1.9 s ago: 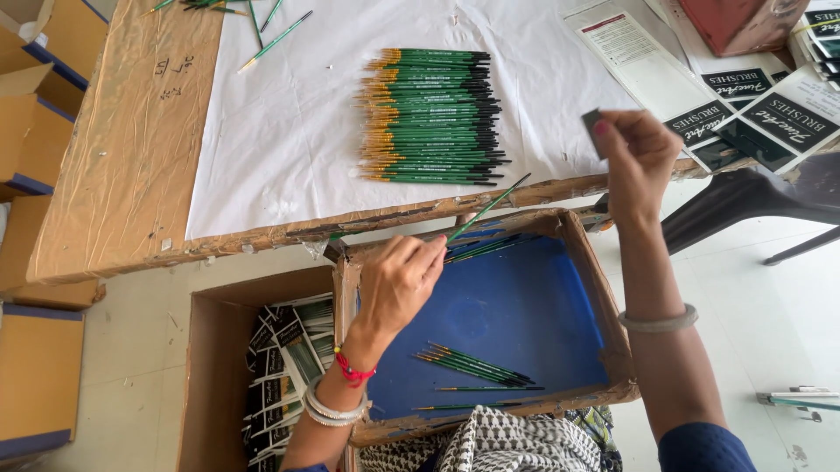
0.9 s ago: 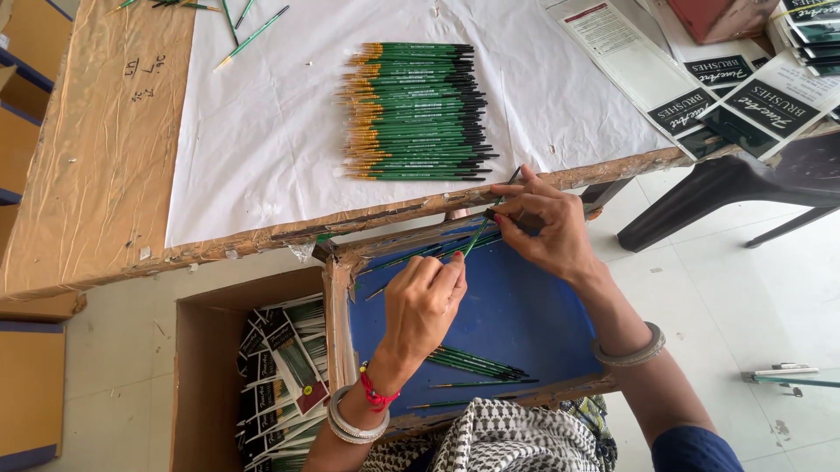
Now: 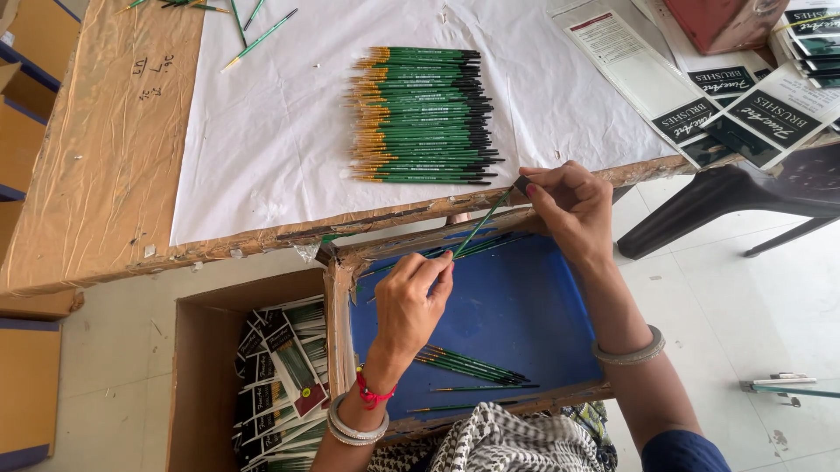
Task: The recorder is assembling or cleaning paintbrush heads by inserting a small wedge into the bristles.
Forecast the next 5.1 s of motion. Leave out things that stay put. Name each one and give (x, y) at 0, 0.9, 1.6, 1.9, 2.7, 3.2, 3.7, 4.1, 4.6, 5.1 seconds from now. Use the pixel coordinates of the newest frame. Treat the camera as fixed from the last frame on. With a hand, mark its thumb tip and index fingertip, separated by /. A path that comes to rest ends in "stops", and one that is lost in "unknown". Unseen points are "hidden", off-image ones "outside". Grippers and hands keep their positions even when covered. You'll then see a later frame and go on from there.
small dark flat blade: (521, 186) (560, 151) (565, 148) (567, 139) (562, 136) (562, 135) (550, 154) (539, 170) (545, 168) (546, 168)
thin green paintbrush: (483, 223) (470, 303) hidden hidden hidden hidden hidden hidden hidden hidden
thin green paintbrush: hidden hidden (423, 186) (492, 218) (485, 215) (486, 214) (485, 214) (486, 216) (479, 220) (479, 229)
left hand: (452, 265)/(449, 254) (418, 247)/(419, 233) (394, 201)/(391, 199) (454, 259)/(452, 252) (452, 252)/(451, 248) (453, 251)/(451, 246) (454, 256)/(451, 246) (452, 258)/(448, 248) (443, 257)/(440, 247) (433, 255)/(430, 247)
right hand: (533, 187)/(530, 183) (568, 150)/(567, 149) (568, 140)/(564, 136) (574, 133)/(570, 130) (568, 130)/(564, 127) (568, 130)/(564, 128) (556, 158)/(557, 155) (549, 174)/(546, 169) (553, 170)/(552, 167) (556, 170)/(554, 167)

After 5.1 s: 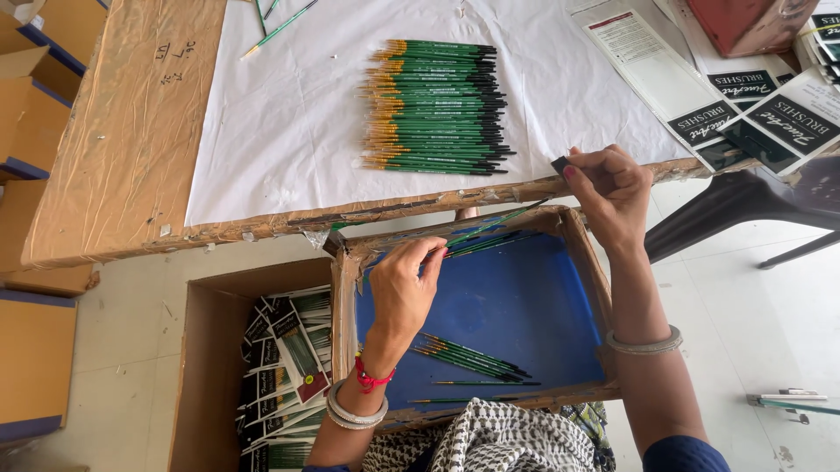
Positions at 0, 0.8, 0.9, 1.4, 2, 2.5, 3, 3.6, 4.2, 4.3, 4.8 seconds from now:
thin green paintbrush: (490, 226) (251, 60) stops
thin green paintbrush: hidden (441, 175) (440, 173) (441, 177) (486, 210) (491, 210) (365, 60) (275, 43) stops
thin green paintbrush: hidden hidden hidden hidden hidden hidden (444, 179) (451, 174) (471, 215) (470, 215) (483, 213)
left hand: (443, 249)/(440, 240) (389, 171)/(387, 162) (389, 167)/(387, 164) (385, 169)/(386, 167) (432, 239)/(433, 229) (434, 243)/(436, 236) (364, 131)/(362, 112) (404, 177)/(401, 175) (433, 240)/(429, 231) (432, 240)/(428, 231) (449, 245)/(442, 232)
right hand: (570, 168)/(568, 166) (576, 171)/(576, 167) (576, 171)/(576, 168) (577, 169)/(578, 165) (584, 168)/(583, 167) (581, 167)/(582, 168) (583, 169)/(583, 166) (585, 167)/(585, 166) (583, 167)/(583, 164) (583, 167)/(583, 164) (574, 185)/(575, 184)

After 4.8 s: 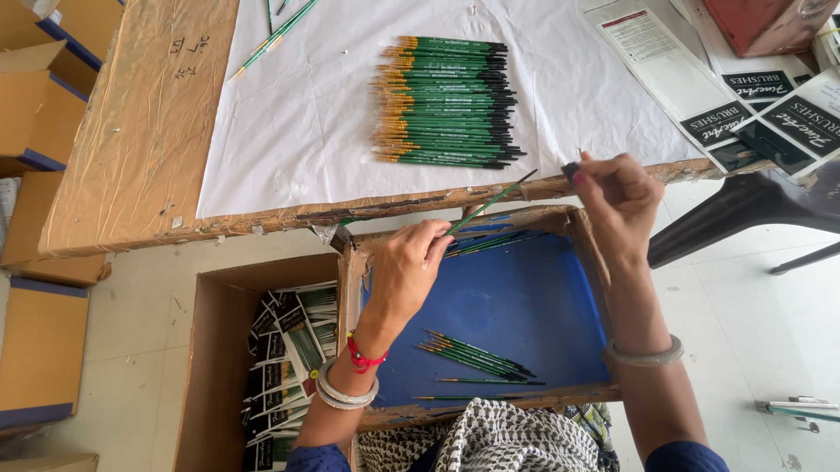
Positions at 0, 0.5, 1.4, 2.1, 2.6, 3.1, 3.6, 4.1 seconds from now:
small dark flat blade: (571, 172) (517, 206) (512, 214) (513, 209) (506, 219) (503, 221) (567, 219) (538, 320)
thin green paintbrush: (486, 206) (516, 207) (515, 207) (513, 205) (514, 205) (514, 205) (506, 203) (501, 203)
left hand: (451, 239)/(444, 226) (487, 240)/(482, 231) (488, 242)/(483, 234) (486, 239)/(482, 228) (482, 239)/(472, 203) (483, 240)/(470, 202) (469, 238)/(449, 204) (460, 234)/(444, 200)
right hand: (578, 179)/(578, 179) (531, 213)/(528, 206) (527, 220)/(524, 213) (525, 217)/(524, 211) (515, 231)/(513, 228) (514, 232)/(509, 228) (570, 221)/(569, 222) (543, 326)/(543, 324)

